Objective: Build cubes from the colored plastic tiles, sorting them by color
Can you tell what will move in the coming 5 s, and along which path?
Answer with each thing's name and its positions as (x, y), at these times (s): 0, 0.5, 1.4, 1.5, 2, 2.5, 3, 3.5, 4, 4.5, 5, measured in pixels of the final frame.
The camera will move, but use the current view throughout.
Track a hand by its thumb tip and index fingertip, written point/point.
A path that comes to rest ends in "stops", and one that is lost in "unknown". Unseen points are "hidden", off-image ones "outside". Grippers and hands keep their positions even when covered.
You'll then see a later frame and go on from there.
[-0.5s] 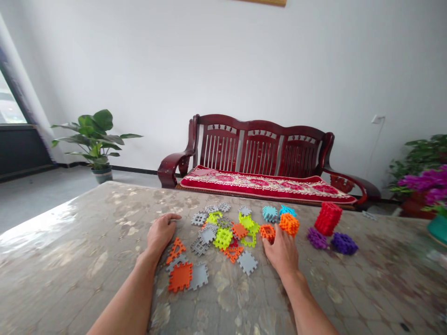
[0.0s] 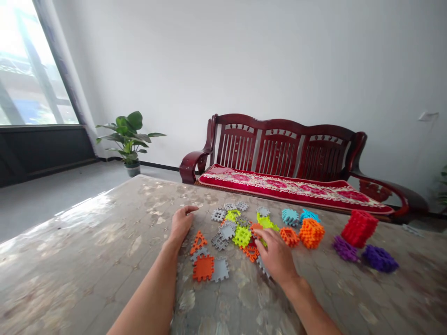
solid orange square tile: (203, 268) (203, 268) (242, 231) (251, 227) (252, 225) (251, 226) (288, 232) stops
orange triangular tile: (198, 242) (197, 246) (217, 232) stops
orange lattice tile: (251, 251) (251, 251) (251, 251) (251, 251) (251, 251) (251, 251) (251, 251) (251, 251) (251, 251) (253, 249) (256, 233)
right hand: (260, 240)/(255, 233) (209, 240)/(196, 243) (235, 239)/(230, 231) (249, 231)/(243, 222) (256, 229)/(254, 215) (249, 230)/(253, 212) (286, 236)/(294, 218) (290, 237)/(293, 222) (257, 243)/(251, 243) (255, 257)/(257, 250) (263, 240)/(259, 235)

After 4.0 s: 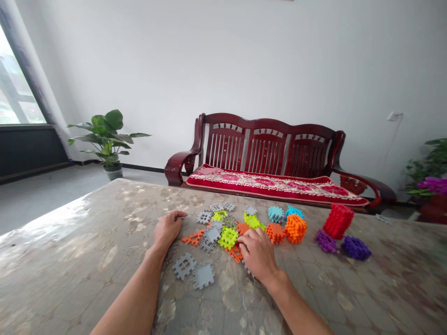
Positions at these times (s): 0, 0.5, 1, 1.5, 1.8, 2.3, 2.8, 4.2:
orange lattice tile: (236, 252) (236, 250) (240, 233) (237, 233) (235, 238) (233, 243) stops
right hand: (242, 244)/(236, 244) (240, 258)/(242, 251) (248, 240)/(245, 235) (249, 237)/(244, 231) (246, 234)/(248, 226) (244, 236)/(246, 229) (245, 240)/(243, 228) (258, 234)/(256, 226)

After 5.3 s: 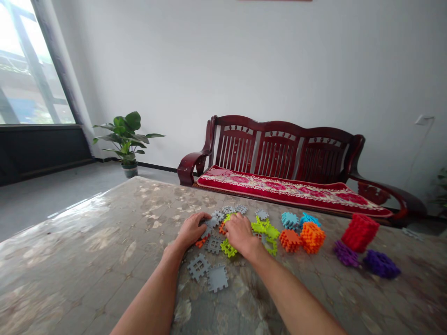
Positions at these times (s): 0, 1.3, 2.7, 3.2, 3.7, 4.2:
orange cutout tile: (223, 228) (245, 235) hidden hidden (257, 230) (259, 226)
left hand: (202, 227)/(210, 220) (203, 223)/(209, 219) (207, 225)/(212, 220) (206, 224)/(212, 219) (204, 220)/(209, 215) (197, 217)/(202, 212)
right hand: (228, 231)/(227, 231) (248, 242)/(250, 230) (260, 234)/(257, 222) (266, 232)/(256, 222) (266, 237)/(255, 222) (264, 224)/(256, 217)

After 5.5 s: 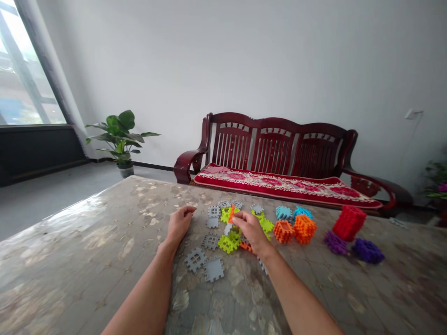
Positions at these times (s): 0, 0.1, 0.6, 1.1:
orange triangular tile: (232, 213) (244, 215) (251, 227) (251, 227)
right hand: (234, 220)/(232, 219) (246, 218)/(243, 219) (262, 232)/(260, 224) (259, 237)/(255, 224)

